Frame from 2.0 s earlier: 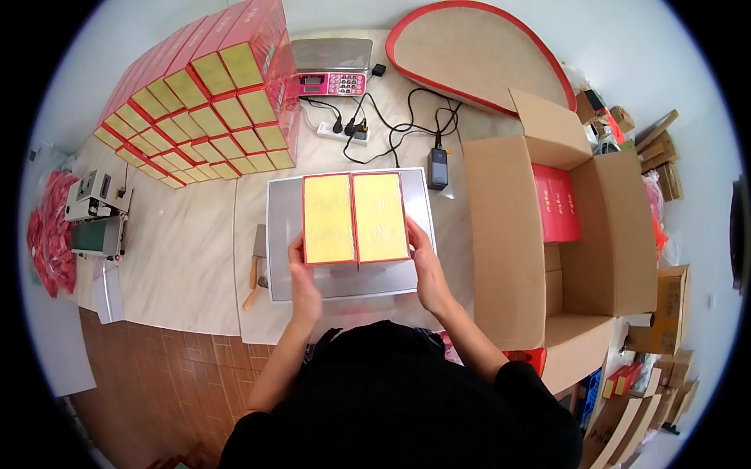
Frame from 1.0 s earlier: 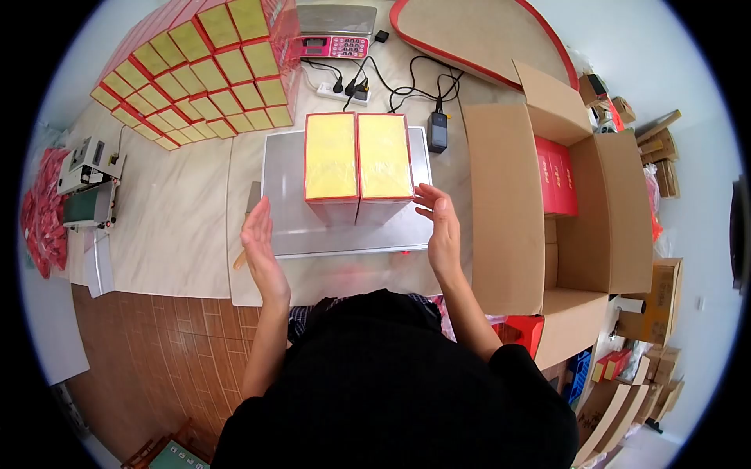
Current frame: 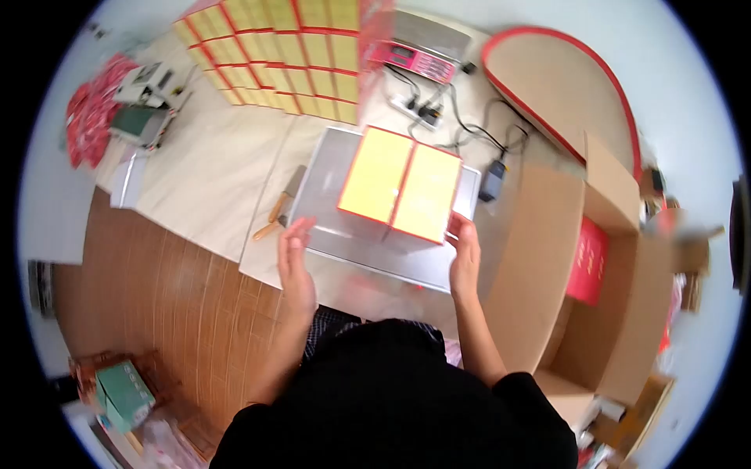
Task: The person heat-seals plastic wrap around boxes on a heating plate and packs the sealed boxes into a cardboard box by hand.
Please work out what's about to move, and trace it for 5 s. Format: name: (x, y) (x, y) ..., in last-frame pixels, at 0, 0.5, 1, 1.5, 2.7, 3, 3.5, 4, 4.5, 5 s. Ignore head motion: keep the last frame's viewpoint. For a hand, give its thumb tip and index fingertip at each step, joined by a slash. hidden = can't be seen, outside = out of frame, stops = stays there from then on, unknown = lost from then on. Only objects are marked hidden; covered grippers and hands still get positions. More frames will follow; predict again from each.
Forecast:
red tea box with gold ends: (375, 179) (375, 179) (370, 174) (370, 176) (347, 270) (317, 236) (266, 189) (245, 208) (293, 228) (353, 222)
red tea box with gold ends: (426, 197) (426, 197) (419, 191) (420, 194) (424, 287) (423, 299) (385, 281) (419, 278) (458, 339) (517, 354)
left hand: (290, 238)/(302, 219) (299, 240)/(305, 224) (341, 167)/(347, 158) (356, 174)/(357, 158) (309, 229)/(347, 235) (277, 203)/(314, 200) (228, 175)/(260, 167) (210, 202)/(233, 192) (250, 195)/(277, 188) (337, 206)/(332, 169)
right hand: (469, 226)/(450, 213) (463, 207)/(444, 199) (452, 191)/(438, 180) (446, 188)/(431, 179) (470, 269)/(453, 252) (427, 297)/(448, 262) (393, 277)/(394, 239) (469, 251)/(453, 231) (467, 303)/(435, 287) (525, 329)/(515, 303)

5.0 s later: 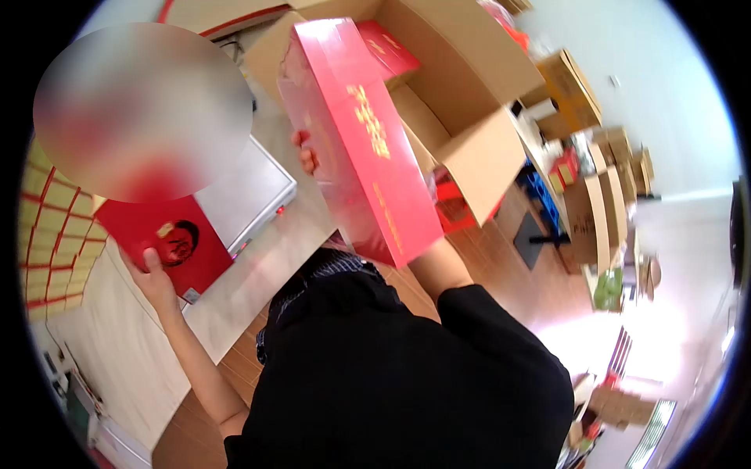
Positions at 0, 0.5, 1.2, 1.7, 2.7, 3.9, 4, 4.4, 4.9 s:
red tea box with gold ends: (167, 238) (271, 216) (118, 233) (124, 363) (234, 325) (246, 293) stops
red tea box with gold ends: (358, 141) (423, 142) (376, 152) (229, 219) (177, 227) (212, 229) (200, 218) (205, 202) (207, 184)
left hand: (147, 245)/(127, 234) (287, 240)/(305, 199) (85, 270)/(91, 237) (129, 425)/(111, 387) (252, 320)/(217, 300) (240, 350)/(221, 345) (236, 347)/(221, 340) (235, 332)/(223, 322) (221, 327)/(213, 317)
right hand: (341, 122)/(313, 121) (416, 124)/(382, 113) (400, 116)/(368, 117) (211, 194)/(196, 179) (206, 237)/(165, 228) (209, 189)/(204, 212) (199, 183)/(182, 213) (192, 188)/(167, 219) (206, 199)/(194, 150)

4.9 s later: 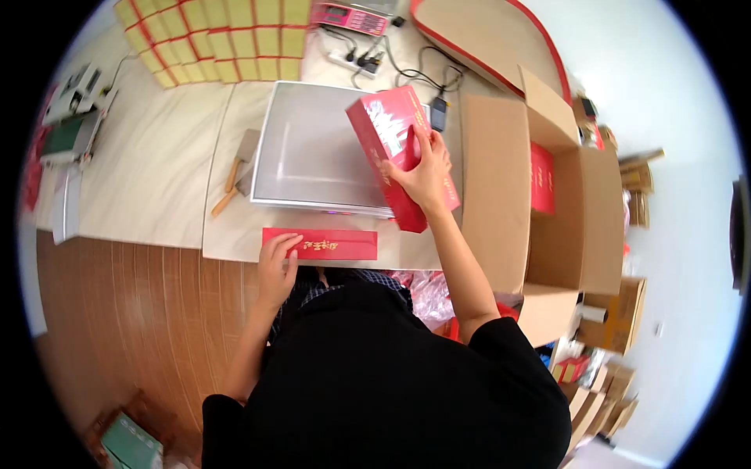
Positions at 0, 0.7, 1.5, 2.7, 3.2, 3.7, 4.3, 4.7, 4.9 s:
red tea box with gold ends: (401, 156) (335, 133) (382, 170) (332, 168) (327, 94) (356, 177) (411, 196) (440, 213) (492, 228)
left hand: (294, 249)/(296, 236) (250, 274)/(248, 261) (326, 173)/(339, 164) (296, 231)/(300, 225) (270, 249)/(275, 243) (263, 250)/(269, 241) (306, 209)/(319, 201) (314, 215)/(330, 210) (331, 218)/(347, 215)
right hand: (389, 163)/(419, 127) (321, 138)/(352, 103) (406, 161)/(375, 153) (357, 204)/(336, 156) (329, 119)/(319, 81) (369, 213)/(350, 170) (422, 189)/(376, 184) (430, 206)/(385, 195) (483, 222)/(435, 198)

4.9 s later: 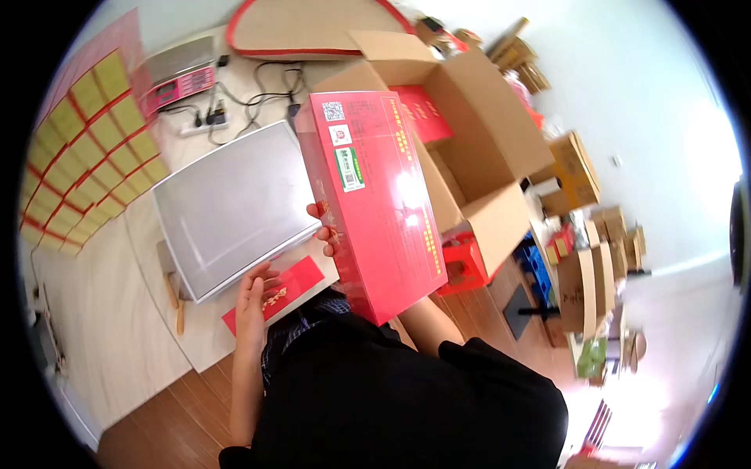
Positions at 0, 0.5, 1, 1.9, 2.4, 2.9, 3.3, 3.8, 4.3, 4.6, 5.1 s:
red tea box with gold ends: (278, 294) (278, 294) (278, 294) (278, 294) (278, 294) (278, 294) (278, 294) (262, 305) (253, 219) (244, 219) (202, 181)
red tea box with gold ends: (372, 203) (437, 192) (462, 162) (401, 112) (390, 123) (384, 128) (405, 118) stops
left hand: (257, 277)/(268, 265) (311, 247)/(321, 238) (356, 217)/(362, 212) (317, 247)/(316, 241) (324, 236)/(321, 233) (312, 250)/(310, 245) (255, 328)/(254, 317) (260, 395)/(255, 387) (243, 368)/(239, 358) (236, 353)/(233, 343) (237, 355)/(235, 346)
right hand: (368, 199)/(317, 207) (438, 181)/(398, 173) (468, 153)/(437, 142) (415, 103)/(397, 115) (386, 116)/(379, 115) (399, 157)/(397, 157) (334, 211)/(323, 204) (278, 306)/(240, 294) (249, 202)/(233, 190) (260, 240)/(221, 205) (205, 196)/(178, 171)

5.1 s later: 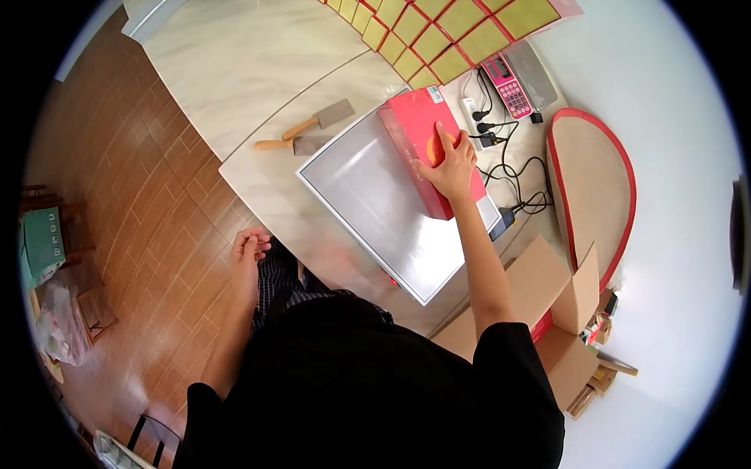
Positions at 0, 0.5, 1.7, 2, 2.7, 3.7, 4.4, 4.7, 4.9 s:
red tea box with gold ends: (431, 152) (403, 240) (426, 294) (429, 296) (428, 259) (401, 236) (425, 162) (402, 228) (377, 272)
left hand: (252, 236)/(262, 231) (242, 241)/(251, 234) (387, 281)/(395, 258) (424, 292)/(420, 264) (412, 290)/(404, 237) (290, 227)/(291, 211) (257, 260)/(265, 252) (253, 260)/(262, 251) (254, 249)/(265, 241)
right hand: (417, 163)/(439, 125) (391, 268)/(405, 222) (431, 297)/(408, 272) (440, 302)/(423, 282) (390, 291)/(475, 270) (393, 273)/(404, 225) (415, 180)/(434, 138) (394, 255)/(408, 211) (374, 305)/(388, 258)

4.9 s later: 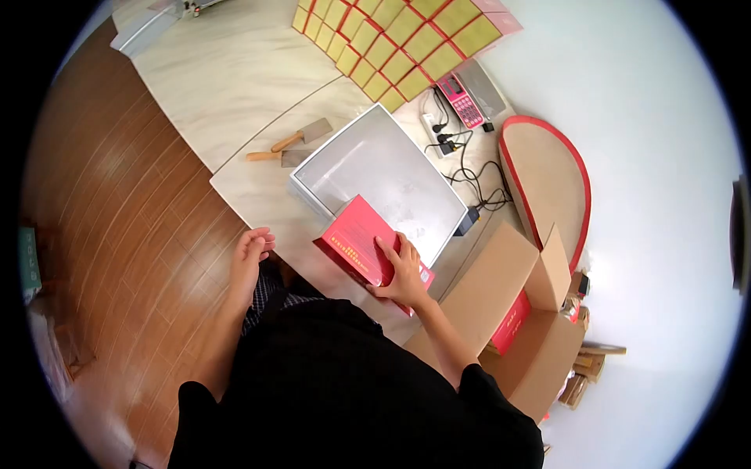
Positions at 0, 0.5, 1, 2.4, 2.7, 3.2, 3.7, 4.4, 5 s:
red tea box with gold ends: (372, 252) (437, 270) (457, 301) (500, 375) (497, 381) (478, 367) (527, 351) hidden hidden
red tea box with gold ends: (485, 33) (485, 33) (485, 33) (485, 33) (485, 33) (485, 33) (485, 33) (485, 33) (497, 49)
left hand: (260, 237)/(268, 231) (391, 246)/(396, 223) (443, 277)/(436, 243) (424, 289)/(422, 286) (423, 285)/(419, 281) (413, 295)/(411, 290) (386, 154)/(387, 152) (472, 19)/(455, 0) (475, 26)/outside
right hand: (372, 285)/(381, 238) (432, 277)/(413, 252) (453, 304)/(444, 280) (503, 370)/(518, 368) (496, 376)/(515, 375) (476, 368)/(492, 369) (543, 305)/(558, 299) (517, 50)/(504, 56) (527, 30)/(521, 36)

